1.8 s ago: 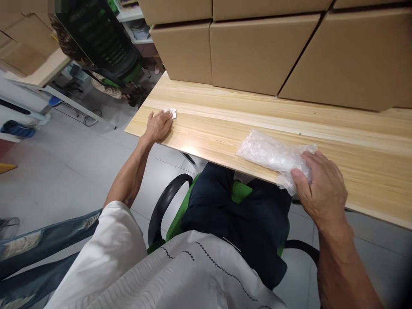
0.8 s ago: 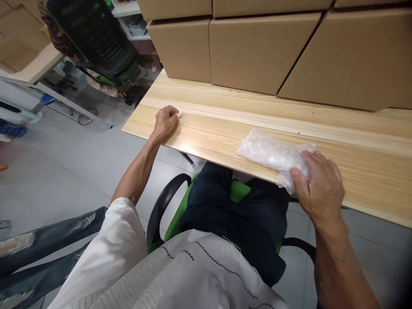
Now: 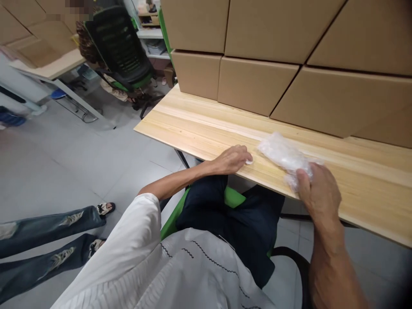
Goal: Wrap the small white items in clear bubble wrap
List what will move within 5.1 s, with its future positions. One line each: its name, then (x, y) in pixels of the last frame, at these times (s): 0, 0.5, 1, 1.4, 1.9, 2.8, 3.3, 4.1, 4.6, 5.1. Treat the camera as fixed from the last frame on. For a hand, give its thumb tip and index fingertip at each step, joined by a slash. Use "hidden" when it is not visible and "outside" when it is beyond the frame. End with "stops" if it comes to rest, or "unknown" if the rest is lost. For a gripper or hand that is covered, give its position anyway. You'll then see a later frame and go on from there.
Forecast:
clear bubble wrap sheet: (286, 158) (248, 139) (252, 138) (247, 134) (245, 127) (243, 130) (243, 130) (244, 128) (249, 127) (257, 133)
small crumpled white scrap: (249, 161) (240, 169) (276, 179) (310, 188) (317, 191) (213, 177) hidden hidden hidden hidden
left hand: (242, 159)/(249, 163) (246, 172)/(242, 168) (278, 185)/(276, 168) (275, 154)/(275, 143) (231, 142)/(234, 138) (209, 178)/(208, 179) (200, 159)/(199, 156) (240, 130)/(234, 122) (238, 131)/(238, 124) (251, 141)/(247, 128)
right hand: (297, 171)/(300, 164) (266, 144)/(269, 131) (271, 182)/(262, 170) (316, 188)/(303, 181) (320, 185)/(312, 182) (212, 186)/(215, 176) (217, 190)/(217, 190) (272, 186)/(262, 186) unknown

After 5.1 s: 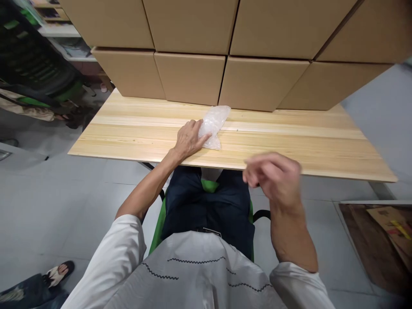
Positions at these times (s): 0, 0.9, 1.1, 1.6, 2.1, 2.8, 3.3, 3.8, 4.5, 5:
clear bubble wrap sheet: (212, 126) (222, 133) (222, 131) (223, 131) (214, 127) (199, 133) (207, 139) (214, 135) (212, 138) (222, 139)
small white oval case: hidden hidden hidden hidden hidden (214, 134) (226, 130) (237, 127) (235, 124) (256, 133)
left hand: (209, 135)/(202, 123) (220, 136)/(218, 123) (220, 138)/(217, 125) (218, 136)/(216, 126) (204, 107)/(216, 122) (194, 136)/(187, 109) (184, 139)/(194, 126) (185, 134)/(188, 138) (208, 162)/(207, 136) (199, 156)/(203, 131)
right hand: (255, 164)/(244, 166) (222, 146)/(223, 131) (223, 147)/(223, 135) (228, 138)/(228, 129) (204, 136)/(203, 117) (182, 150)/(179, 151) (217, 143)/(217, 134) (248, 138)/(241, 132) (225, 137)/(223, 131) (254, 137)/(250, 132)

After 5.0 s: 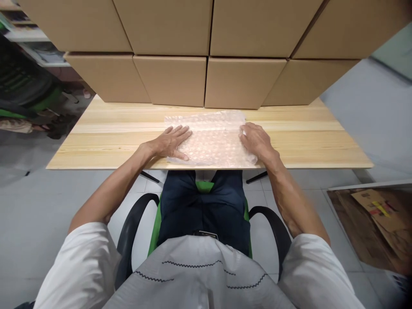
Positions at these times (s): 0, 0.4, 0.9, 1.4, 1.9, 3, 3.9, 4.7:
clear bubble wrap sheet: (211, 139) (212, 136) (225, 136) (224, 137) (225, 139) (228, 139) (232, 141) (234, 138)
small white oval case: (243, 131) (254, 128) (202, 132) (200, 135) (192, 140) (195, 142) (201, 139) (205, 139)
left hand: (189, 158)/(191, 133) (186, 149)/(186, 128) (198, 154)/(198, 139) (188, 156)/(186, 139) (187, 158)/(184, 142) (191, 170)/(197, 158) (181, 153)/(190, 146) (206, 147)/(205, 130)
right hand: (242, 135)/(238, 130) (255, 134)/(249, 125) (205, 138)/(193, 124) (201, 140)/(199, 128) (192, 143)/(190, 137) (200, 151)/(190, 141) (203, 147)/(195, 136) (201, 149)/(201, 127)

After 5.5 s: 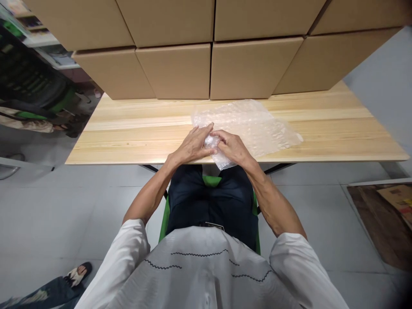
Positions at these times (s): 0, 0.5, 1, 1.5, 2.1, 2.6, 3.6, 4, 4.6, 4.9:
clear bubble wrap sheet: (245, 130) (247, 132) (245, 130) (246, 129) (247, 128) (248, 123) stops
small white oval case: (210, 141) (211, 139) (212, 141) (213, 142) (212, 142) (216, 137) (221, 134) (222, 136) (225, 137) (229, 139)
left hand: (217, 152)/(214, 125) (209, 135)/(215, 131) (208, 136)/(218, 139) (205, 144)/(217, 133) (208, 144)/(221, 141) (208, 136)/(211, 136) (199, 123)/(199, 122) (198, 124)/(195, 122) (200, 120)/(203, 113) (227, 148)/(234, 134)
right hand: (219, 143)/(208, 135) (223, 146)/(215, 144) (224, 145)/(212, 137) (216, 151)/(212, 140) (215, 148)/(212, 144) (223, 144)/(220, 142) (245, 145)/(236, 134) (245, 150)/(241, 151) (247, 150)/(240, 141) (247, 150)/(240, 140)

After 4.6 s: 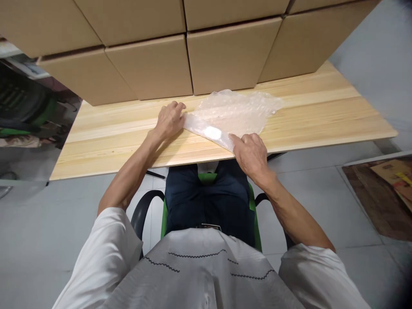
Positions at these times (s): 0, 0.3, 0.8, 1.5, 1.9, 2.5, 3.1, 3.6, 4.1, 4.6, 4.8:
small white oval case: (213, 133) (217, 135) (216, 135) (217, 136) (220, 129) stops
left hand: (185, 118)/(188, 110) (216, 144)/(221, 129) (213, 142)/(220, 128) (206, 133)/(208, 137) (202, 124)/(195, 125) (196, 123)/(193, 123) (188, 120)/(193, 111) (226, 139)/(229, 123) (225, 138)/(228, 121) (210, 135)/(221, 127) (210, 131)/(216, 130)
right hand: (236, 144)/(228, 135) (236, 144)/(229, 134) (238, 147)/(229, 135) (229, 139)/(223, 138) (232, 130)/(233, 132) (243, 129)/(240, 130) (244, 126)/(244, 127) (245, 128)/(244, 128) (232, 137)/(224, 129) (232, 135)/(224, 131) (234, 132)/(225, 126)

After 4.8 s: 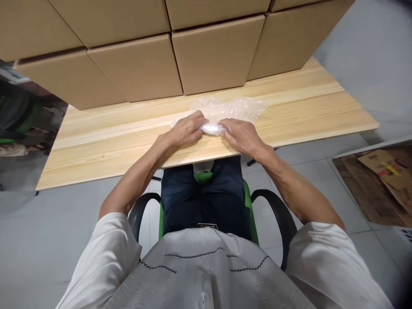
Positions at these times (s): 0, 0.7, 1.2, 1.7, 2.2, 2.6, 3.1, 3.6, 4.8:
clear bubble wrap sheet: (219, 115) (219, 119) (221, 119) (220, 124) (220, 121) (218, 122) (230, 125) (228, 121) (227, 124)
small white oval case: (212, 128) (216, 121) (215, 119) hidden hidden hidden hidden hidden hidden
left hand: (202, 131)/(208, 130) (196, 118)/(194, 117) (194, 115)/(195, 108) (220, 126)/(220, 113) (218, 134)/(220, 116) (206, 132)/(216, 121) (215, 123)/(219, 115) (222, 106)/(214, 112) (229, 123)/(216, 104)
right hand: (225, 132)/(217, 126) (240, 122)/(236, 126) (246, 123)/(246, 124) (241, 130)/(241, 130) (227, 136)/(218, 131) (226, 133)/(221, 128) (230, 122)/(228, 124) (237, 118)/(233, 120) (221, 110)/(229, 116)

